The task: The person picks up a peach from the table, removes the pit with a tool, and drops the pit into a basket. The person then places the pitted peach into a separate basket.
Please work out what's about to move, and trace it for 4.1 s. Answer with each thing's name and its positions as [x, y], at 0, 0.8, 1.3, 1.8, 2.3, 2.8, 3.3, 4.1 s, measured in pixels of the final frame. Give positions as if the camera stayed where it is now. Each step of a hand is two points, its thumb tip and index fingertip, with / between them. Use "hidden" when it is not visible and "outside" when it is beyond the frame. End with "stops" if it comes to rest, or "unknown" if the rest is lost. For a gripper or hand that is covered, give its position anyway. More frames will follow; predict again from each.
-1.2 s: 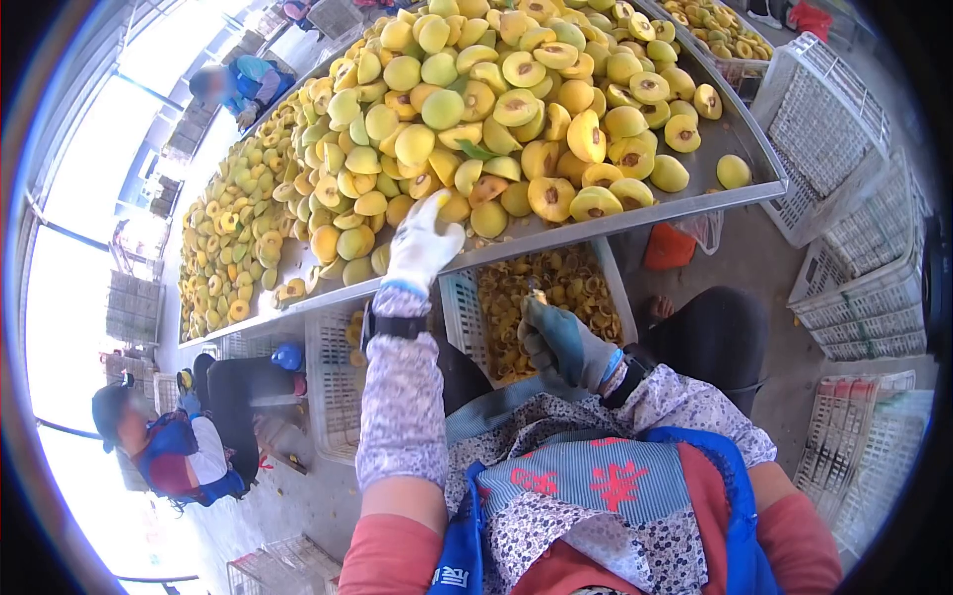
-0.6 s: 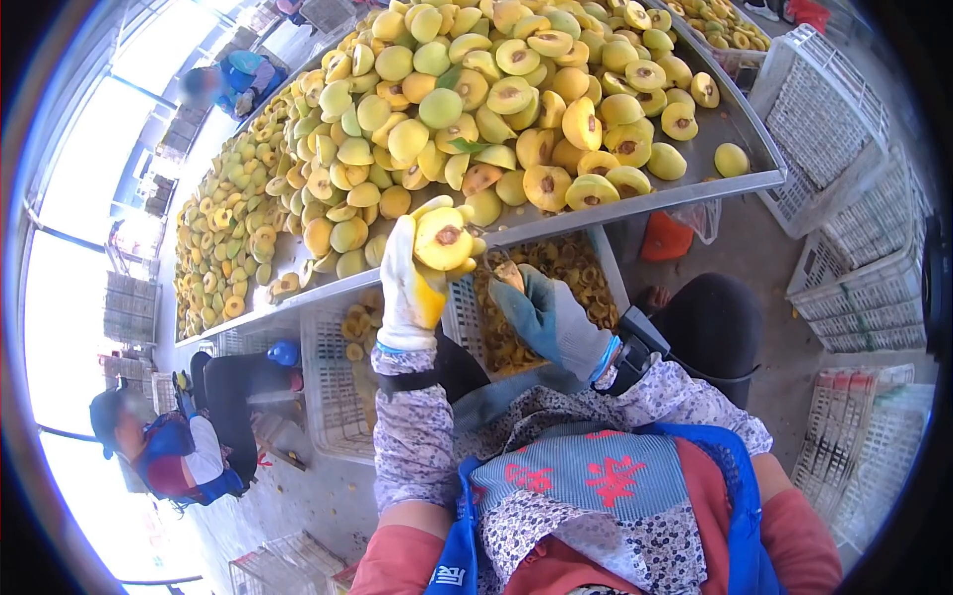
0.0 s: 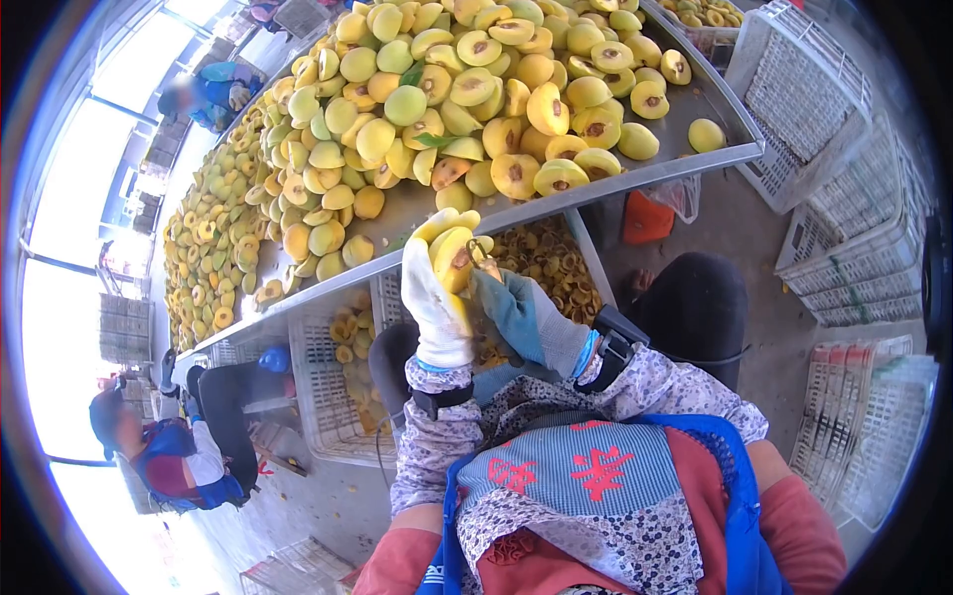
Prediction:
yellow peach half: [454, 256] [465, 271] [472, 274] [331, 309] hidden hidden hidden hidden
yellow-green peach half: [454, 198] [454, 198] [454, 198] [454, 198] [442, 202] [432, 205] [449, 244] [478, 266]
small metal pitting tool: [484, 262] [479, 277] [474, 288] [485, 277] [514, 251] [509, 254] [479, 249] [474, 278]
left hand: [478, 247]/[463, 228] [468, 251]/[467, 242] [436, 240]/[476, 238] [319, 286]/[319, 277] [470, 200]/[421, 186] [449, 213]/[403, 188] [481, 241]/[464, 220] [436, 230]/[491, 237]
right hand: [481, 276]/[466, 299] [475, 294]/[471, 310] [484, 297]/[510, 335] [496, 284]/[497, 336] [515, 249]/[506, 295] [506, 250]/[500, 297] [474, 271]/[471, 273] [485, 295]/[487, 331]

